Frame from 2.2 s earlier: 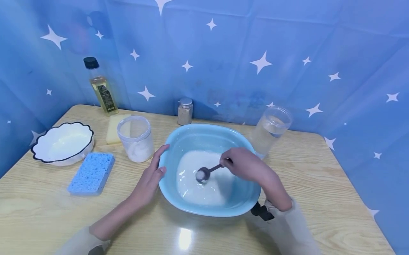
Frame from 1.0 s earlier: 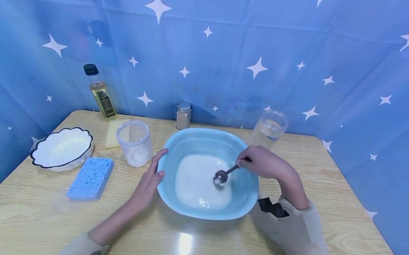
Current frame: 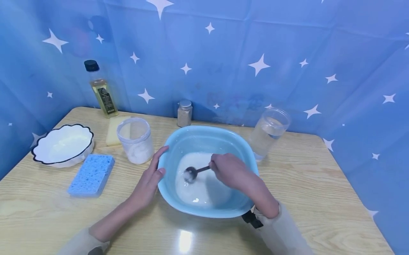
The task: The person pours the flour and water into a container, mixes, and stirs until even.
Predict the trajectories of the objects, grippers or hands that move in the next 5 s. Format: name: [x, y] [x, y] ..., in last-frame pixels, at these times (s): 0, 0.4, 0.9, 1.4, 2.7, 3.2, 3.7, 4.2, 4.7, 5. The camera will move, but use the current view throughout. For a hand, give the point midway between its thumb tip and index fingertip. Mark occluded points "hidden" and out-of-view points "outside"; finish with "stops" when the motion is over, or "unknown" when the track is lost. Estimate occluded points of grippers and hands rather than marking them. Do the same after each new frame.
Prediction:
dark long-handled spoon: [198, 171] [204, 170] [192, 170] [227, 176] [227, 187] [234, 163] [218, 191] [233, 190] [194, 176] [209, 165]
right hand: [216, 170] [226, 167] [210, 165] [240, 170] [242, 175] [245, 159] [233, 176] [248, 175] [214, 173] [225, 161]

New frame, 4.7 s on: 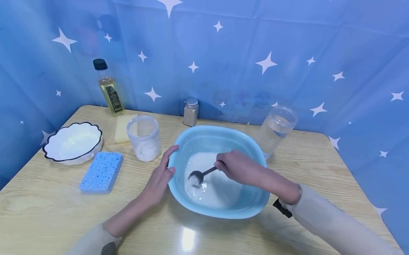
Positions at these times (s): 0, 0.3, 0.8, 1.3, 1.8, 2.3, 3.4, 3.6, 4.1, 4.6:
dark long-handled spoon: [204, 174] [218, 162] [209, 158] [206, 156] [235, 172] [202, 180] [214, 176] [216, 176] [224, 165] [224, 183]
right hand: [223, 170] [234, 159] [226, 154] [223, 152] [249, 165] [219, 167] unknown

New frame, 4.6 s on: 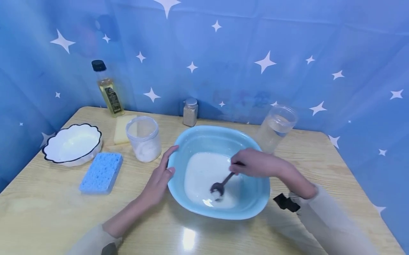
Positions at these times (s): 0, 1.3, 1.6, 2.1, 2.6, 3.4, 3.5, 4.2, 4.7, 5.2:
dark long-handled spoon: [224, 183] [200, 179] [219, 152] [228, 188] [212, 157] [210, 178] [216, 169] [225, 182] [210, 163] [237, 164]
right hand: [238, 172] [222, 168] [237, 151] [242, 175] [231, 154] [231, 168] [235, 162] [244, 170] [229, 160] [252, 158]

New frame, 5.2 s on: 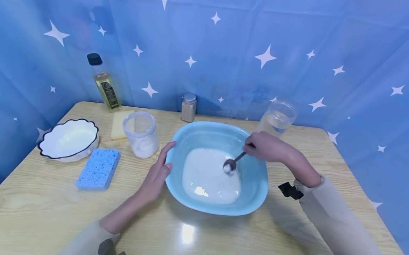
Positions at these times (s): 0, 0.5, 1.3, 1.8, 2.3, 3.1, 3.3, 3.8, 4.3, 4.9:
dark long-handled spoon: [235, 161] [199, 171] [218, 167] [228, 165] [234, 176] [218, 163] [244, 177] [203, 163] [242, 177] [228, 155]
right hand: [251, 154] [219, 163] [239, 162] [245, 161] [247, 167] [238, 159] [255, 167] [222, 158] [256, 167] [243, 153]

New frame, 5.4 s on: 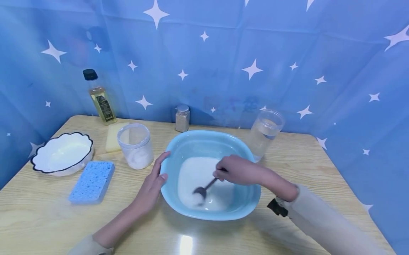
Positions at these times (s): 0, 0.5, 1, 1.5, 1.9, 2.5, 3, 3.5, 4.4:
dark long-handled spoon: [206, 188] [210, 175] [213, 163] [232, 191] [205, 179] [222, 193] [200, 168] [231, 186] [229, 164]

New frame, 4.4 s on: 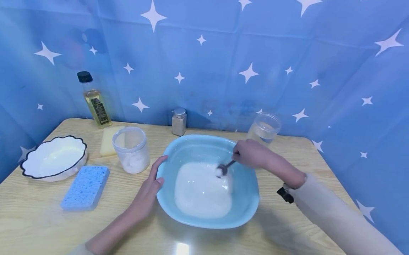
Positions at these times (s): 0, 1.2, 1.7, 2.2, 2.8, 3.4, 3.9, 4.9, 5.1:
dark long-handled spoon: [227, 166] [235, 180] [207, 185] [228, 188] [226, 182] [225, 188] [227, 179] [197, 193] [203, 175]
right hand: [239, 162] [246, 171] [226, 174] [241, 177] [240, 172] [238, 177] [240, 172] [218, 182] [221, 172]

